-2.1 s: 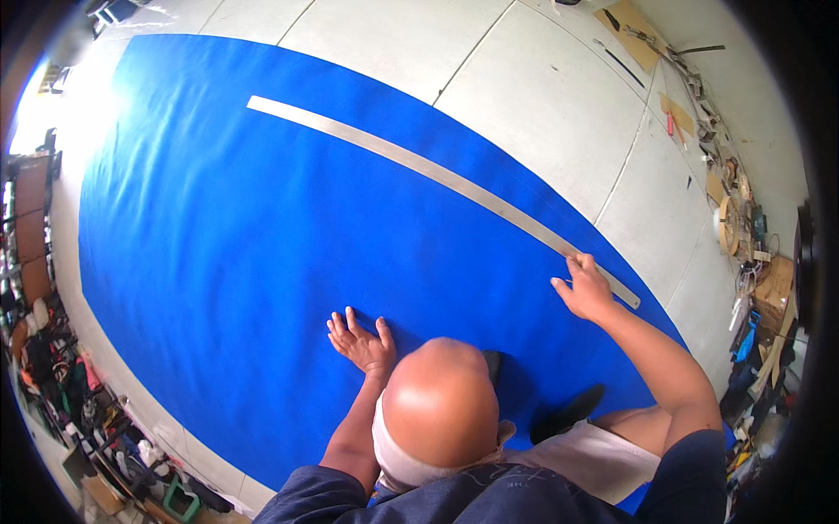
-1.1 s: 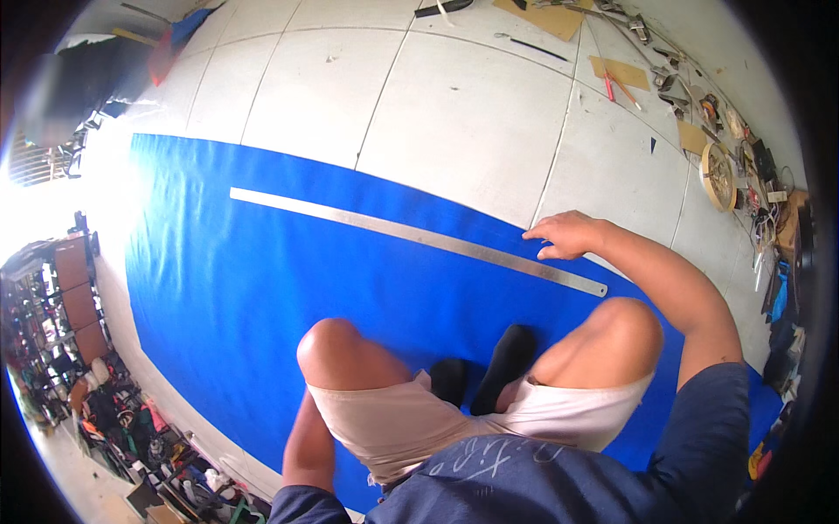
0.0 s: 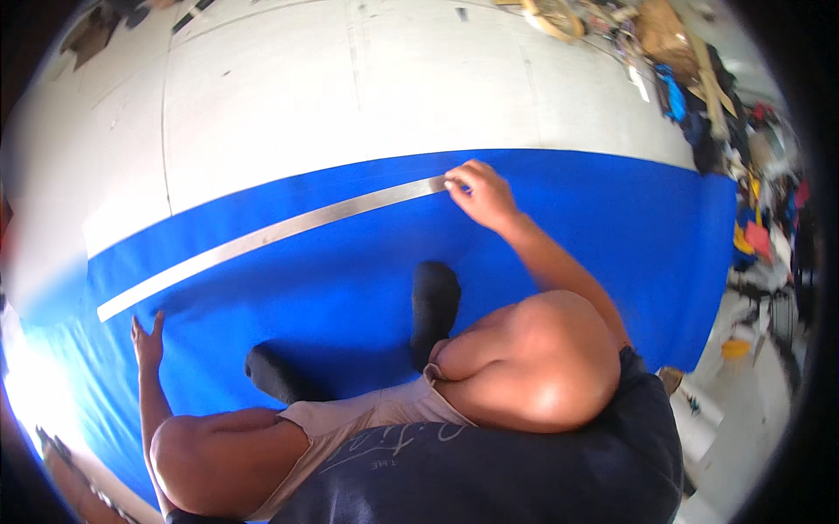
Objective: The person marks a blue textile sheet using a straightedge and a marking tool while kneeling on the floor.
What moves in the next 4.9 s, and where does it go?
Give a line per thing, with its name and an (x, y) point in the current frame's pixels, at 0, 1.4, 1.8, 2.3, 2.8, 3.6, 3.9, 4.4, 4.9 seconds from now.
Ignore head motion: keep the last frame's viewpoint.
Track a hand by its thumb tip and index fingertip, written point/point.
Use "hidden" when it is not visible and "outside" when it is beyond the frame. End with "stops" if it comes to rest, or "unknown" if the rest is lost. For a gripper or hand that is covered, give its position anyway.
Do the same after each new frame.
long steel ruler: (273, 233) (248, 237) (256, 233) (270, 228) (270, 226) (255, 231) (245, 235) stops
small thin marking pen: (458, 183) hidden hidden (458, 235) (458, 232) (461, 225) hidden hidden hidden
left hand: (161, 316)/(133, 314) (155, 277)/(133, 287) stops
right hand: (451, 186)/(452, 177) (451, 228)/(462, 197) (447, 229)/(458, 199) (444, 230)/(457, 197) (445, 229)/(457, 194) stops

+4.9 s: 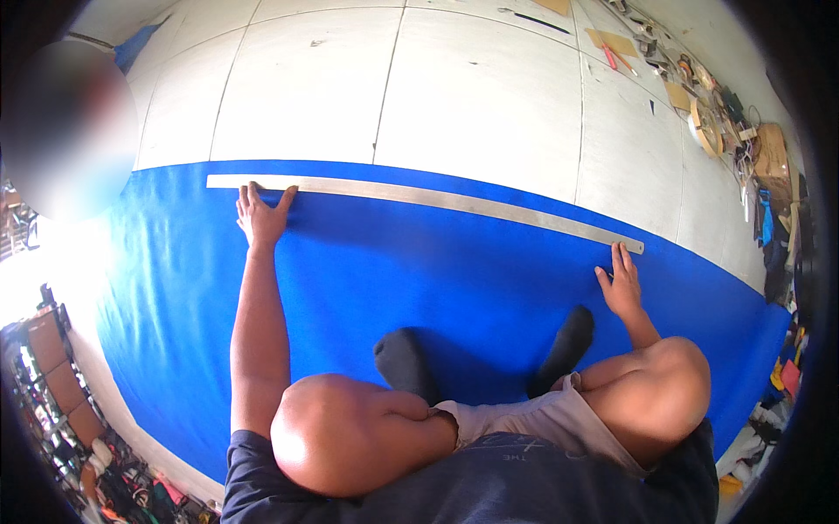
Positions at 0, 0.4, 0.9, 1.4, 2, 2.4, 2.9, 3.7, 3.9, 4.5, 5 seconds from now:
long steel ruler: (418, 195) (426, 199) (432, 201) (435, 201) (432, 200) (418, 196) stops
small thin marking pen: hidden (607, 274) (604, 273) (604, 274) hidden hidden hidden hidden hidden (496, 191) (494, 199)
right hand: (601, 271)/(617, 243) (597, 270)/(615, 242) (595, 270)/(613, 244) (595, 271)/(613, 245) (597, 269)/(614, 243) (601, 270)/(617, 243) (603, 270)/(619, 243) (608, 265)/(618, 246) (607, 209)/(608, 207) (486, 196)/(482, 192) (495, 202)/(489, 199)

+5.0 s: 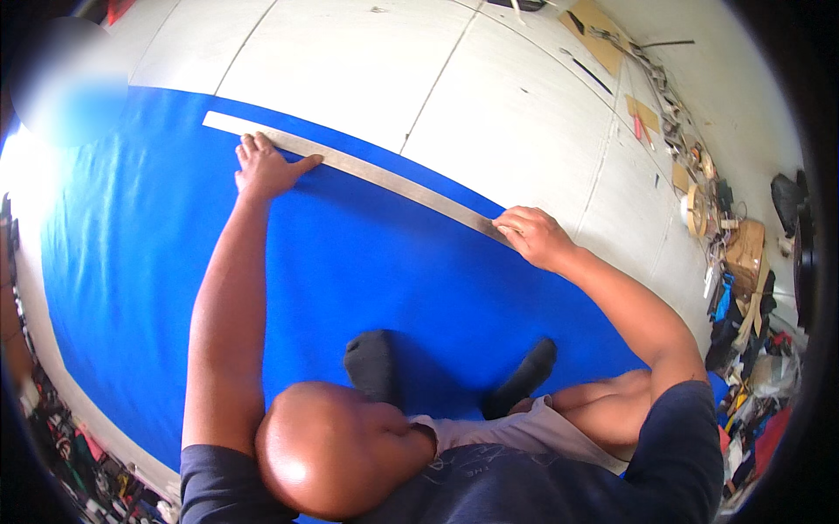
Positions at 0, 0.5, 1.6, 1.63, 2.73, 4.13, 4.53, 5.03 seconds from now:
small thin marking pen: (505, 225) (348, 151) (298, 138) (299, 139) (300, 138) (614, 375) (569, 478) (577, 519)
right hand: (505, 229)/(499, 224) (349, 157)/(345, 153) (300, 144)/(299, 138) (296, 144)/(295, 138) (301, 137)/(300, 134) (611, 394)/(588, 384) (567, 477)/(553, 476) outside/(571, 518)

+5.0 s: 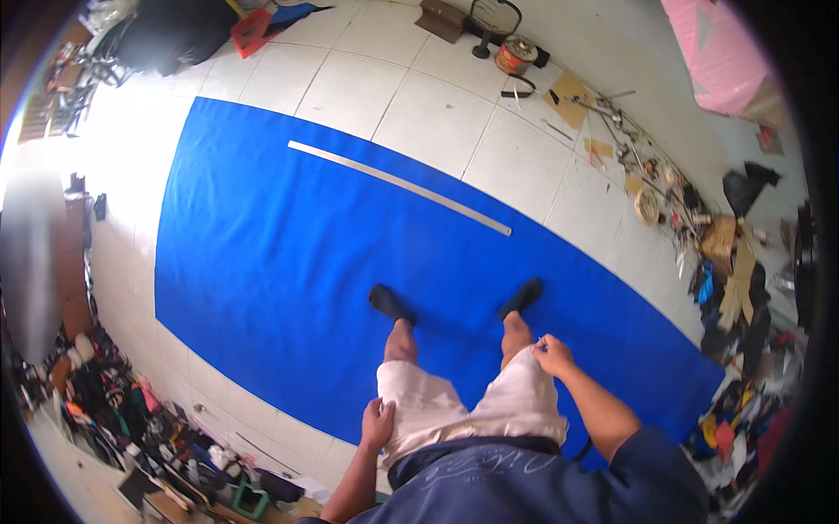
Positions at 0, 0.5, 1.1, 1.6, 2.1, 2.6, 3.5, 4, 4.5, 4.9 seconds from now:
long steel ruler: (402, 183) (402, 183) (402, 183) (402, 183) (402, 183) (402, 183) (379, 179) (357, 167) (337, 150) (336, 149)
small thin marking pen: (541, 346) hidden hidden hidden hidden hidden (392, 188) (410, 195) (370, 179) (409, 188)
left hand: (391, 403)/(380, 399) (311, 386)/(316, 386) (235, 321)/(239, 332) (188, 276)/(192, 272) (167, 255)/(169, 255) (206, 213)/(213, 211) (266, 130)/(267, 121) (273, 150)/(277, 139) (254, 128)/(247, 122) (264, 128)/(249, 120)
right hand: (530, 350)/(539, 348) (403, 346)/(417, 333) (334, 302)/(355, 294) (253, 275)/(271, 265) (242, 273)/(246, 271) (228, 218)/(235, 222) (384, 184)/(402, 187) (406, 190)/(422, 193) (363, 175)/(379, 168) (404, 183)/(424, 184)

